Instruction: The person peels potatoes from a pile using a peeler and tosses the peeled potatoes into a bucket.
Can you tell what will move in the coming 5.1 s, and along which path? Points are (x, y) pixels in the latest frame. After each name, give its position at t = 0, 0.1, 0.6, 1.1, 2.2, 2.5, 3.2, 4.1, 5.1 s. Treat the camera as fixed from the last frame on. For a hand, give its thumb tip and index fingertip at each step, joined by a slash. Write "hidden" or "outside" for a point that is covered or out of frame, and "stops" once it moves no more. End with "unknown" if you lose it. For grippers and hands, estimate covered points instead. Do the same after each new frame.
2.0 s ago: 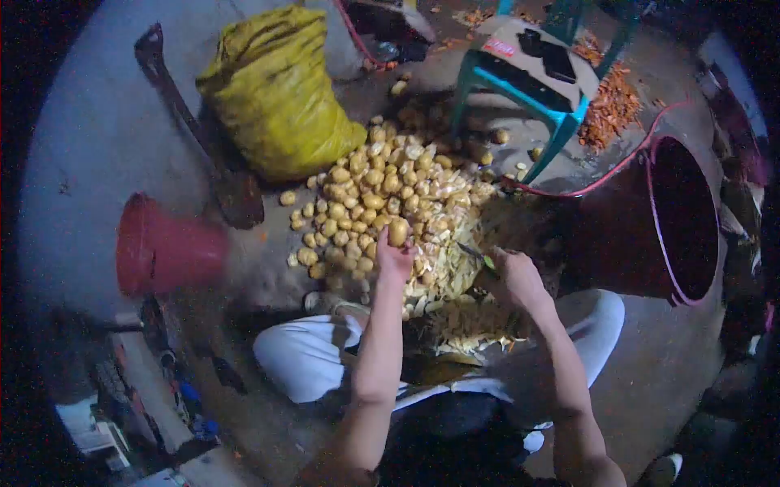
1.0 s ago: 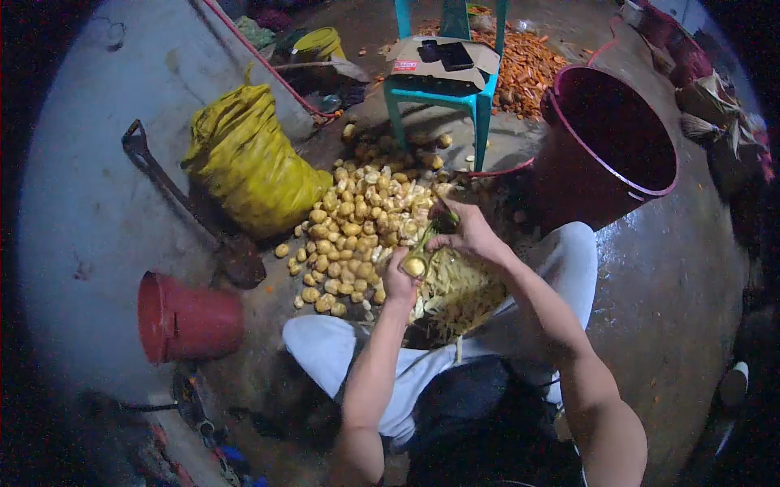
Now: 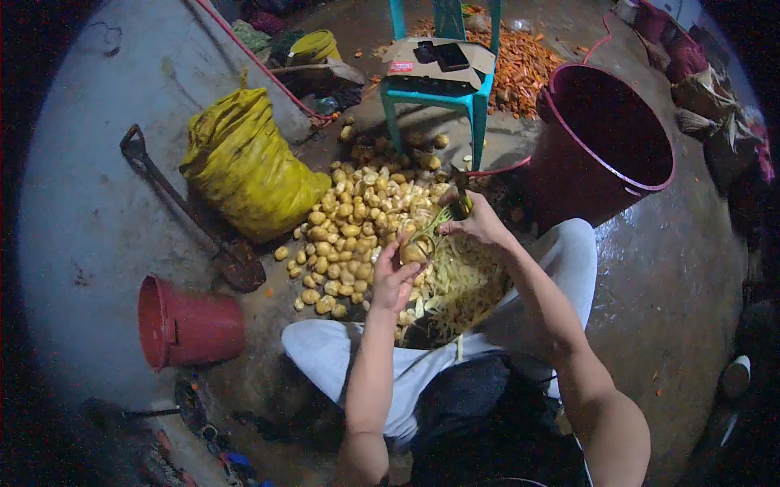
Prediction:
green-handled knife: (462, 195) (455, 196) (445, 196) (467, 184) (464, 183) (467, 183) (457, 192) (450, 191) (467, 178)
left hand: (418, 264)/(408, 237) (414, 267)/(406, 239) (416, 277)/(410, 248) (407, 275)/(404, 243) (408, 266)/(401, 239) (409, 269)/(403, 241) (402, 262)/(397, 235) (400, 259)/(397, 239) (405, 270)/(403, 242)
right hand: (438, 231)/(444, 203) (433, 236)/(439, 209) (431, 239)/(435, 210) (444, 210)/(454, 188) (442, 213)/(452, 188) (440, 214)/(449, 191) (437, 223)/(443, 199) (432, 232)/(437, 204) (442, 210)/(450, 190)

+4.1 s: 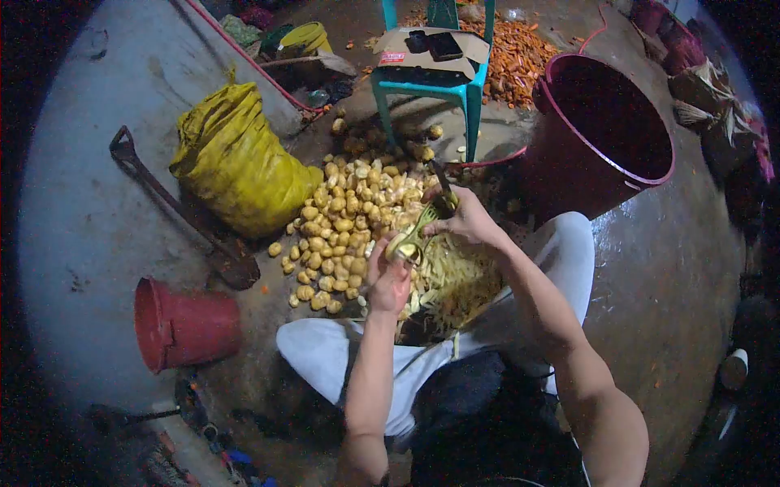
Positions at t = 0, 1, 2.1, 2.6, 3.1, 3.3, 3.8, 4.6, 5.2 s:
green vegetable peeler: (413, 234) (423, 217) (419, 217) (423, 231) (432, 213) (418, 236) (422, 229) (420, 222) (410, 232)
green-handled knife: (445, 186) (462, 172) (458, 174) (447, 188) (464, 165) (447, 190) (453, 184) (457, 177) (447, 187)
left hand: (394, 258)/(390, 237) (399, 269)/(397, 240) (399, 269)/(394, 241) (412, 275)/(404, 243) (409, 280)/(404, 242) (409, 279)/(403, 244) (402, 272)/(391, 237) (393, 267)/(389, 236) (394, 263)/(391, 234)
right hand: (427, 229)/(431, 200) (437, 206)/(445, 185) (430, 209)/(443, 184) (431, 231)/(434, 198) (439, 204)/(447, 177) (428, 225)/(433, 193) (430, 223)/(435, 194) (430, 216)/(437, 184) (422, 226)/(426, 191)

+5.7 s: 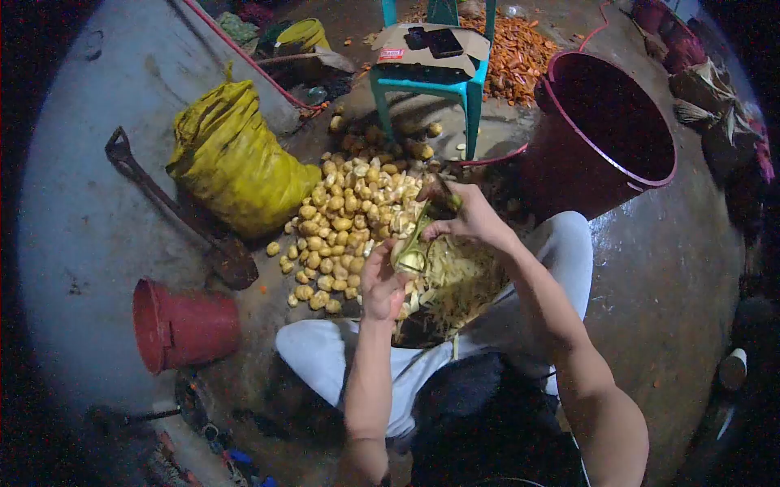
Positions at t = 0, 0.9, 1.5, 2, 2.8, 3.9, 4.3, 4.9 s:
green vegetable peeler: (413, 241) (411, 244) (435, 240) (436, 240) (428, 247) (435, 242) (436, 226) (437, 220)
green-handled knife: (447, 192) (442, 193) (441, 188) (441, 191) (439, 194) (449, 187) (456, 173) (457, 174)
left hand: (407, 274)/(395, 242) (386, 273)/(390, 242) (417, 289)/(411, 254) (412, 285)/(401, 247) (398, 280)/(392, 242) (399, 275)/(401, 246) (413, 284)/(408, 245) (406, 281)/(400, 241)
right hand: (424, 227)/(427, 198) (418, 228)/(421, 203) (430, 203)/(427, 188) (428, 199)/(431, 200) (424, 205)/(426, 195) (432, 201)/(439, 189) (438, 188)/(451, 179) (438, 189)/(450, 179)

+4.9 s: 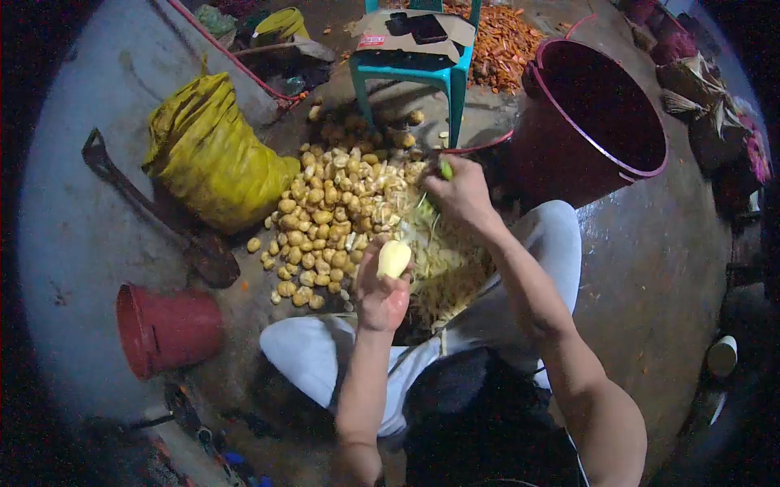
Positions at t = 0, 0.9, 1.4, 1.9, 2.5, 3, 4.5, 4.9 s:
green vegetable peeler: (422, 213) (409, 226) (415, 216) (421, 237) (419, 234) (413, 293) (520, 253) (539, 237)
green-handled knife: (442, 164) (441, 172) (442, 162) (430, 176) (431, 171) (392, 240) (490, 202) (527, 183)
small oval potato: (394, 259) (382, 250) (382, 247) (403, 262) (379, 253) (347, 251) hidden (602, 90)
left hand: (391, 281)/(383, 238) (368, 272)/(381, 238) (375, 263)/(370, 239) (398, 280)/(391, 254) (364, 259)/(374, 241) (349, 261)/(329, 240) (470, 230)/(467, 216) (465, 224)/(464, 208)
right hand: (422, 181)/(435, 169) (420, 190)/(425, 168) (426, 179)/(435, 159) (418, 192)/(423, 184) (422, 192)/(428, 175) (400, 256)/(408, 245) (473, 230)/(467, 230) (505, 194)/(497, 197)

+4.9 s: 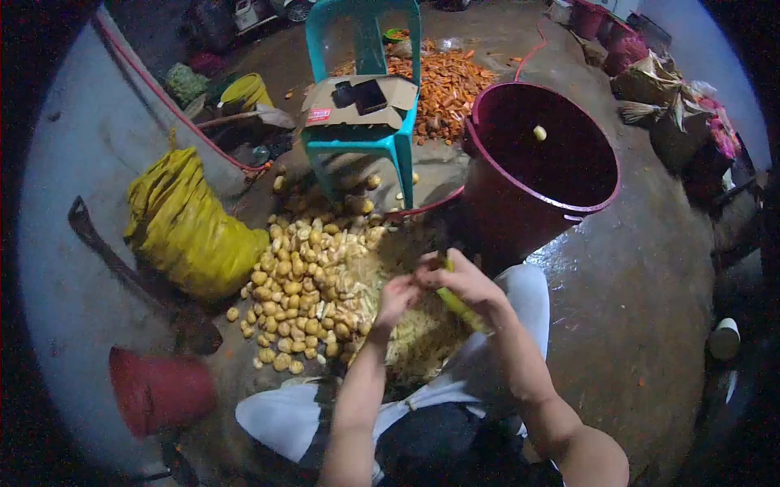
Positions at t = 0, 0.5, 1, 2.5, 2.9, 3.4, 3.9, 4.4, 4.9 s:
green vegetable peeler: (463, 310) (397, 328) (362, 319) (406, 351) (376, 368) (367, 375) (372, 376) (372, 381) (372, 348)
green-handled knife: (447, 262) (383, 287) (347, 285) (374, 312) (354, 325) (347, 334) (347, 331) (344, 335) (356, 303)
large potato: hidden hidden hidden (336, 324) (330, 324) (328, 331) (324, 329) (328, 328) (322, 332)
left hand: (416, 290)/(414, 275) (328, 375)/(326, 373) (340, 371)/(343, 371) (327, 320)/(332, 305) (336, 340)/(317, 316) (338, 341)/(315, 322) (334, 339)/(312, 320) (335, 344)/(314, 320) (323, 345)/(312, 317)
right hand: (424, 276)/(420, 278) (374, 302)/(381, 298) (347, 296)/(360, 292) (390, 326)/(399, 311) (361, 341)/(359, 317) (352, 347)/(354, 326) (352, 346)/(356, 325) (352, 349)/(357, 330) (357, 326)/(366, 305)

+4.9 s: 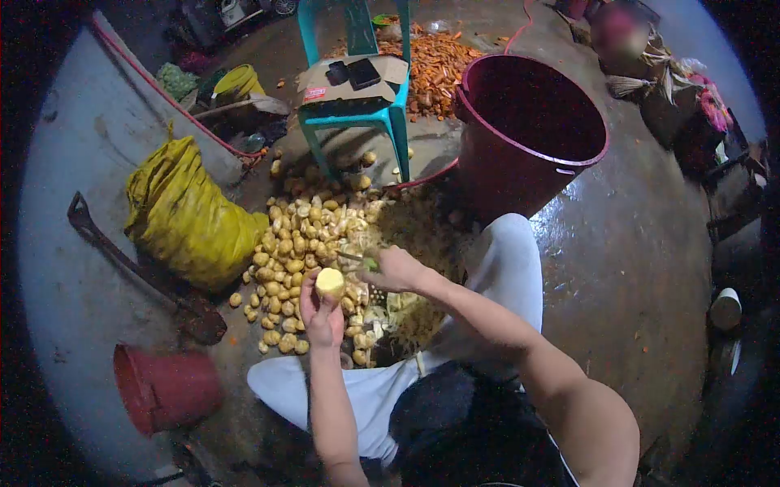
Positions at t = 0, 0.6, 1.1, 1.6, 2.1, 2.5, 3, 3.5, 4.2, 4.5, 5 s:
green vegetable peeler: (379, 304) (381, 312) (382, 316) (381, 325) (370, 314) (369, 318) stops
green-handled knife: (361, 259) (346, 260) (346, 269) (333, 292) (349, 269) (349, 275) (345, 268) (343, 295) (343, 297) (345, 272) (344, 292)
right hand: (363, 281)/(371, 262) (346, 286)/(362, 272) (346, 304)/(362, 279) (344, 302)/(359, 292) (346, 303)/(357, 280) (346, 308)/(360, 286) (348, 308)/(360, 279) (347, 307)/(362, 281) stops

